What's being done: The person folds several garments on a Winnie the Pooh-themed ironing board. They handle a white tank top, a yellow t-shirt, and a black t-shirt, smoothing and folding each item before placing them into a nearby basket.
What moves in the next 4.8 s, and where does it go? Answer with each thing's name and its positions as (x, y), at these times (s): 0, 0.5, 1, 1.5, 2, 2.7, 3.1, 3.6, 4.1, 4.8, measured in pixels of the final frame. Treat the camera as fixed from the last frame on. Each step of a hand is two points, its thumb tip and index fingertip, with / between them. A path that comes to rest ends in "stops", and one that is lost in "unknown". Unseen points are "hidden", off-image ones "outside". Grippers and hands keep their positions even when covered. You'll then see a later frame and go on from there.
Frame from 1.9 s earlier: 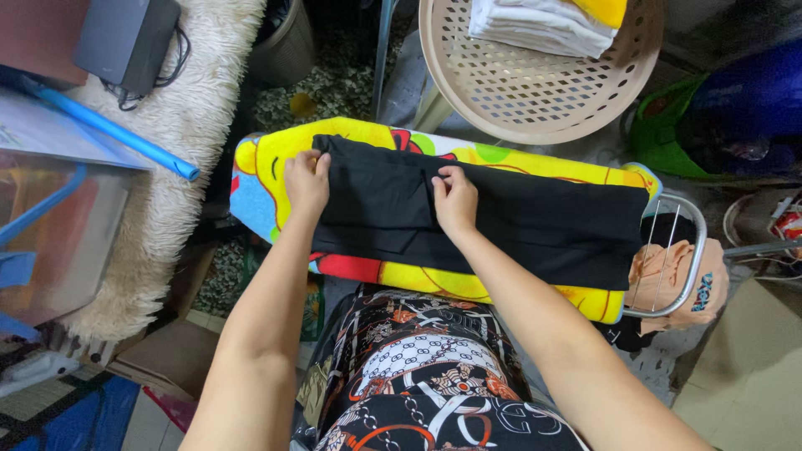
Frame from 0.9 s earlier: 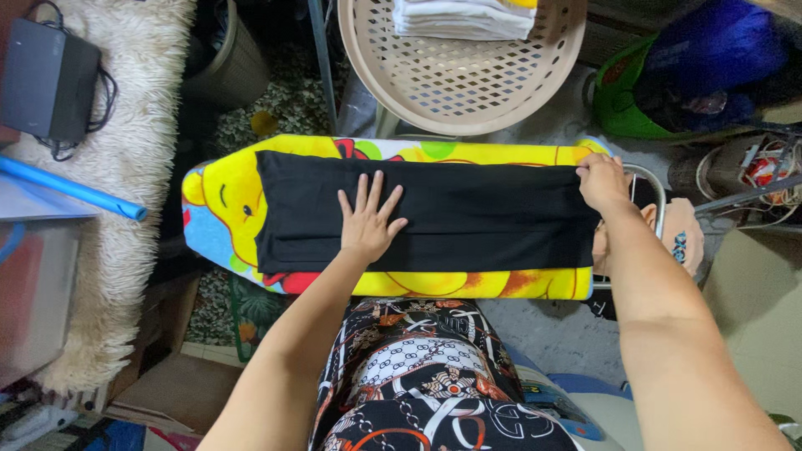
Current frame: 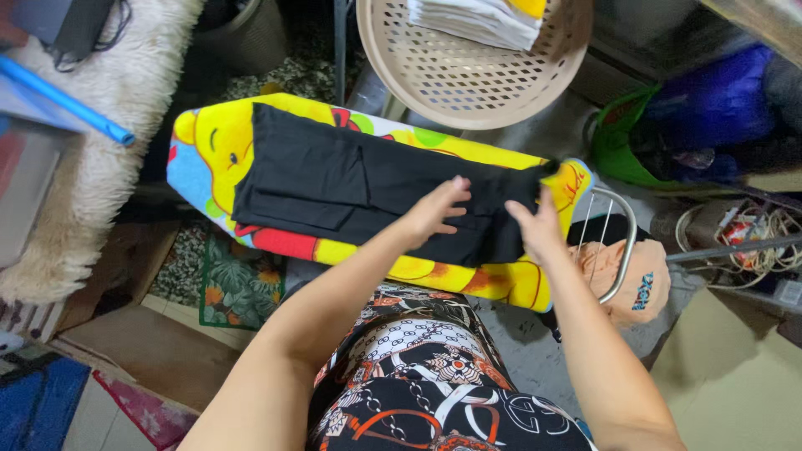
black t-shirt with planet print: (391, 190) (339, 180) (338, 174) (330, 175) (331, 177) (329, 178) (388, 194) (392, 199) stops
left hand: (462, 190)/(470, 185) (318, 171)/(322, 169) (282, 152)/(268, 142) (350, 161)/(349, 130) (300, 171)/(290, 145) (396, 252)/(399, 246) (436, 268)/(438, 261) (365, 249)/(362, 243) (338, 236)/(331, 225) (397, 208)/(387, 173)
right hand: (506, 205)/(523, 183) (379, 178)/(379, 151) (416, 145)/(426, 142) (352, 186)/(364, 147) (415, 179)/(437, 150) (414, 168)/(423, 152) (470, 160)/(473, 146) (416, 140)/(410, 138) (372, 143)/(368, 141) (402, 197)/(424, 167)

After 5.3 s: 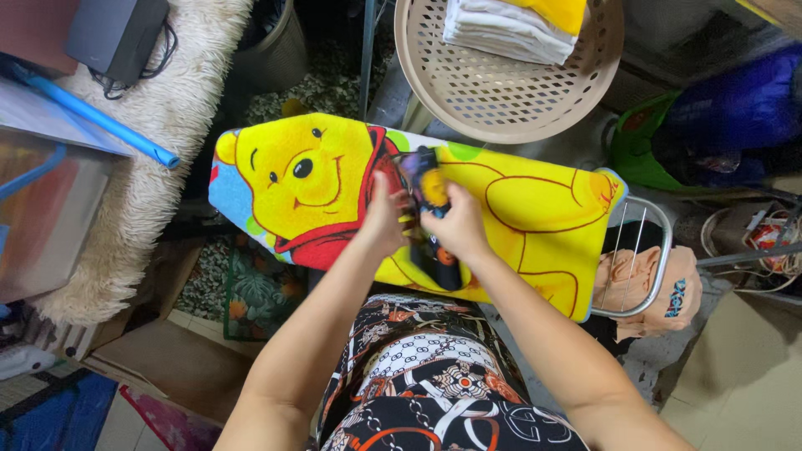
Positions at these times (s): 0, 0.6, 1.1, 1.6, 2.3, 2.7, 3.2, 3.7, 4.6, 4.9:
black t-shirt with planet print: (429, 218) (436, 216) (436, 216) (440, 214) (494, 97) (477, 105) stops
stack of folded white and yellow clothes: (514, 25) (514, 25) (514, 25) (514, 25) (514, 25) outside outside outside outside outside
left hand: (385, 175)/(419, 190) (396, 206)/(377, 191) (410, 226)/(399, 192) (421, 209)/(410, 207) (464, 72)/(455, 62) (442, 34)/(445, 41) (463, 34)/(454, 22) (458, 85)/(425, 84) (455, 127)/(429, 116) (455, 127)/(427, 113)
right hand: (426, 217)/(431, 190) (421, 256)/(422, 225) (461, 223)/(484, 195) (470, 212)/(469, 207) (543, 84)/(551, 76) (597, 19)/(580, 19) (577, 24)/(574, 23) (540, 39)/(539, 43) outside outside

